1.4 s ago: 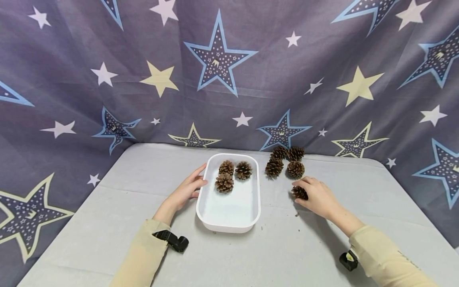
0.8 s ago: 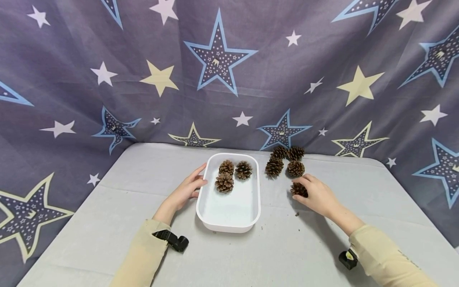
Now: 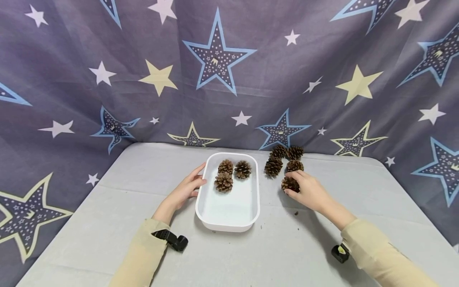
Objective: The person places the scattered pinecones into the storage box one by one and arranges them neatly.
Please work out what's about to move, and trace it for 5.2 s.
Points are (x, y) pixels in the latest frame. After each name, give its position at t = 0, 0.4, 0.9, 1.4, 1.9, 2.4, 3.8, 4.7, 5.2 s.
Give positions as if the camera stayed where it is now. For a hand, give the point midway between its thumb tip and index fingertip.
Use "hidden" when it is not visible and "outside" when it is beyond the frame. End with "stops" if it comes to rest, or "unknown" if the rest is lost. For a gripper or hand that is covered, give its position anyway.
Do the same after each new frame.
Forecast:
brown pinecone: (290, 185) (286, 182) (275, 178) (266, 172) (263, 167) (250, 169) (243, 181) stops
right hand: (279, 181) (275, 178) (265, 174) (256, 168) (253, 164) (241, 166) (236, 177) stops

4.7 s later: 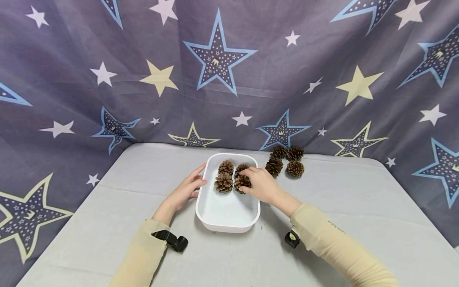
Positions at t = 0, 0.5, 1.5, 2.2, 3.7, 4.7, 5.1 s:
right hand: (235, 180) (236, 180) (236, 183) (246, 176) (281, 167) (285, 166) (285, 166)

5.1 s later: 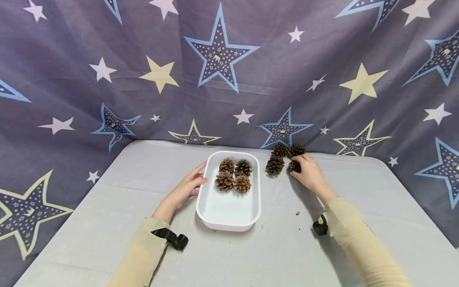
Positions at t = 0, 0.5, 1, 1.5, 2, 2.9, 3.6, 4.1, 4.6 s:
round brown pinecone: (295, 167) (296, 166) (294, 166) (289, 166) (280, 168) (251, 175) (234, 187) (224, 195) (220, 197)
right hand: (286, 165) (287, 164) (284, 164) (278, 163) (269, 163) (242, 172) (223, 186) (213, 194) (211, 197)

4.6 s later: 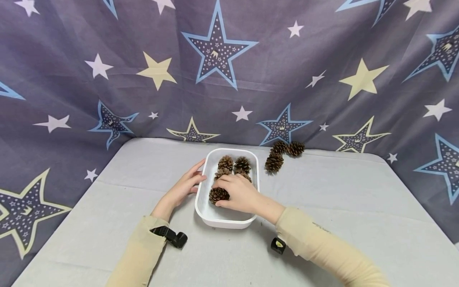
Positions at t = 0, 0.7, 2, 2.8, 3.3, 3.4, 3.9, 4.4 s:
right hand: (209, 195) (212, 192) (218, 192) (229, 184) (239, 176) (241, 175) (247, 173) (253, 171)

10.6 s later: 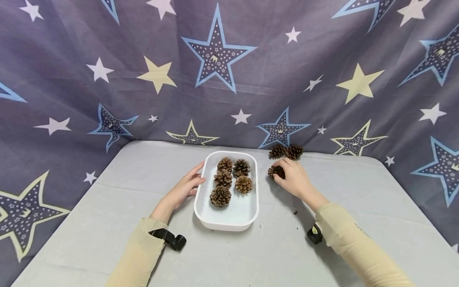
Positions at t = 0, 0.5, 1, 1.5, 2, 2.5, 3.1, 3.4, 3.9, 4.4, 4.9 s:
large brown pinecone: (276, 173) (276, 173) (277, 172) (274, 172) (270, 170) (265, 171) (255, 174) (249, 180) (245, 189) (242, 194) (242, 198)
right hand: (269, 169) (267, 170) (268, 171) (266, 169) (262, 168) (256, 168) (246, 172) (240, 177) (236, 186) (234, 191) (233, 196)

